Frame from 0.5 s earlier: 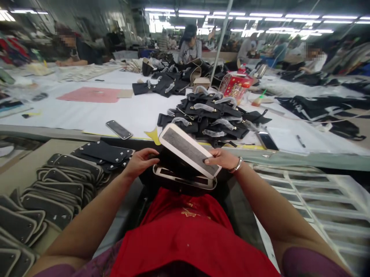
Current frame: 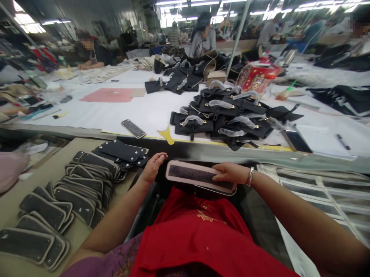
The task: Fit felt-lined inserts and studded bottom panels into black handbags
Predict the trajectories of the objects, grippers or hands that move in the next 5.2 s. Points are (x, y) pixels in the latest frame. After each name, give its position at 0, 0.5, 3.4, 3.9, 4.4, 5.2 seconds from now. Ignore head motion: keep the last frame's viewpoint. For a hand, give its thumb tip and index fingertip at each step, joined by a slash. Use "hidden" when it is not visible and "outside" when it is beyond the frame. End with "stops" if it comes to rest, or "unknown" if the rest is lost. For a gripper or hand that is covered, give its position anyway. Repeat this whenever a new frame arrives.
felt-lined insert with white rim and black lining: (200, 176) (205, 169) (212, 179) (211, 187) (201, 181) (205, 180)
black handbag shell: (198, 190) (201, 189) (198, 196) (209, 203) (197, 193) (205, 191)
left hand: (164, 156)/(167, 154) (169, 154)/(176, 158) (202, 183)/(206, 175) (176, 168)/(173, 172) (175, 168)/(171, 172) (176, 163)/(173, 171)

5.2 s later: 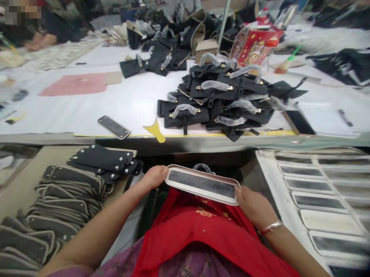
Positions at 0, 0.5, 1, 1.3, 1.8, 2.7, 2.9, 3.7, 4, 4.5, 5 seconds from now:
felt-lined insert with white rim and black lining: (202, 185) (202, 184) (203, 184) (203, 185) (202, 183) (203, 183) (203, 183) (195, 182) stops
black handbag shell: (202, 187) (202, 186) (203, 187) (203, 187) (202, 186) (203, 185) (202, 185) (195, 183) stops
left hand: (168, 168)/(166, 177) (171, 171)/(164, 176) (170, 171)/(166, 176) (170, 168)/(165, 177) (170, 173)/(166, 177) (174, 170)/(165, 175) (174, 171)/(164, 175) (222, 206)/(229, 194) stops
right hand: (233, 189)/(235, 194) (234, 191)/(235, 200) (234, 189)/(239, 201) (235, 191)/(240, 202) (235, 191)/(238, 201) (235, 190)/(238, 200) (233, 189)/(237, 198) (238, 189)/(238, 200) (240, 189)/(241, 199) (237, 189)/(239, 199) (239, 186)/(240, 195)

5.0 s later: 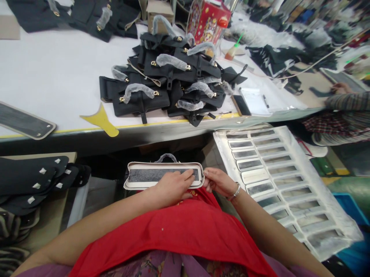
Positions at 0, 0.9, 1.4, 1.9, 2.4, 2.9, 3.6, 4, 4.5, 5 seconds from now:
felt-lined insert with white rim and black lining: (162, 175) (168, 178) (165, 173) (172, 180) (177, 181) (181, 181) (167, 179) (163, 179) (167, 178) (171, 181)
black handbag shell: (162, 176) (169, 181) (166, 176) (173, 186) (176, 188) (178, 187) (167, 184) (163, 185) (167, 183) (169, 179)
left hand: (192, 196)/(194, 179) (125, 167)/(120, 170) (131, 170)/(122, 171) (175, 171)/(180, 158) (179, 172)/(182, 173) (179, 175)/(183, 170) (163, 172)/(165, 174) (141, 172)/(148, 173) (136, 173)/(146, 168) (171, 197)/(174, 185)
right hand: (205, 171)/(206, 178) (194, 174)/(204, 180) (192, 171)/(203, 180) (196, 168)/(193, 160) (195, 170)/(195, 171) (191, 167)/(195, 168) (174, 169)/(181, 165) (153, 169)/(161, 164) (158, 168)/(163, 164) (190, 196)/(188, 186)

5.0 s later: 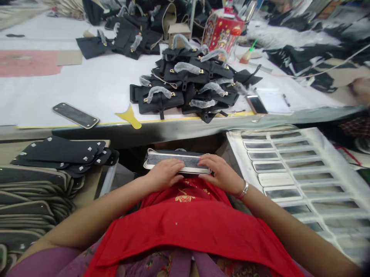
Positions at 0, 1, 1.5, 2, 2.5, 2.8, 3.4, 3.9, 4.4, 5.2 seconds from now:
felt-lined insert with white rim and black lining: (182, 162) (180, 160) (180, 161) (182, 161) (182, 158) (180, 157) (179, 156) (176, 155) (178, 150) (183, 160)
black handbag shell: (180, 159) (179, 156) (178, 156) (179, 155) (180, 152) (180, 151) (178, 149) (176, 149) (179, 145) (184, 154)
left hand: (182, 175)/(184, 166) (184, 169)/(183, 168) (186, 170)/(184, 170) (187, 166)/(184, 167) (176, 162)/(176, 162) (173, 160)/(172, 162) (170, 161)/(170, 161) (151, 158)/(152, 160) (152, 156)/(154, 157) (131, 132)/(137, 127)
right hand: (199, 174)/(197, 166) (199, 171)/(199, 171) (197, 171)/(205, 178) (195, 169)/(190, 174) (187, 167)/(182, 171) (184, 165)/(178, 170) (169, 162)/(166, 170) (160, 162)/(153, 170) unknown

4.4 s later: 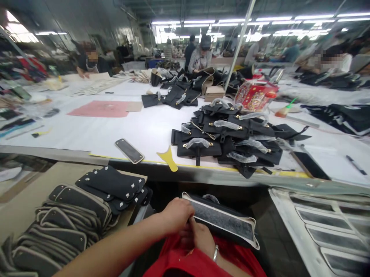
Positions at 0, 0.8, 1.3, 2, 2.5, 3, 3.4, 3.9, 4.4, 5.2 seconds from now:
felt-lined insert with white rim and black lining: (220, 219) (234, 247) (239, 246) (230, 240) (226, 240) (219, 233) (222, 235) (224, 234) (227, 235) (225, 230)
black handbag shell: (221, 212) (235, 238) (241, 240) (230, 254) (226, 254) (219, 247) (222, 250) (225, 246) (227, 225) (225, 220)
yellow plastic scraper tool: (168, 158) (170, 171) (274, 237) (277, 251) (268, 238) (243, 216) (215, 208) (196, 197) (197, 197) (208, 204)
left hand: (189, 217)/(190, 219) (174, 187)/(179, 181) outside/(274, 274) (266, 226)/(256, 234) (248, 229)/(241, 236) (210, 207)/(207, 206) (180, 206)/(191, 205) (176, 203)/(191, 207) (183, 211)/(188, 211) (192, 208)/(192, 205)

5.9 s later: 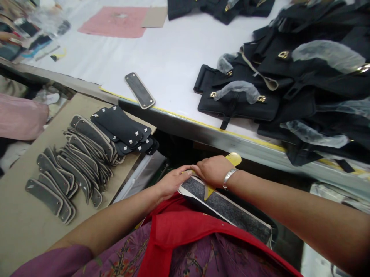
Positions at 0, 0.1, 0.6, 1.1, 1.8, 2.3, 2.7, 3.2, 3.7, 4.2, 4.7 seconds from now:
felt-lined insert with white rim and black lining: (225, 209) (225, 210) (229, 210) (224, 215) (221, 213) (216, 209) (224, 214) (226, 215) (218, 217) (212, 215) (214, 209)
black handbag shell: (230, 202) (231, 204) (236, 205) (230, 218) (216, 224) (212, 219) (218, 225) (219, 226) (211, 226) (207, 225) (208, 219)
yellow plastic scraper tool: (219, 175) (219, 176) (227, 183) (229, 194) (256, 211) outside outside outside (203, 180) (189, 171) (205, 177)
left hand: (195, 173)/(197, 170) (196, 173)/(197, 170) (202, 176)/(202, 172) (205, 179)/(203, 175) (192, 183)/(196, 173) (191, 182)/(195, 175) (190, 186)/(197, 177) (190, 185)/(200, 177) (182, 180)/(193, 174) (181, 178)/(190, 172) (184, 177)/(192, 172)
right hand: (191, 168)/(201, 171) (191, 168)/(201, 173) (200, 171)/(210, 177) (201, 175)/(208, 183) (221, 185)/(232, 193) outside/(293, 267) outside outside/(307, 269) (203, 193)/(204, 184) (195, 185)/(199, 178) (210, 194)/(211, 188)

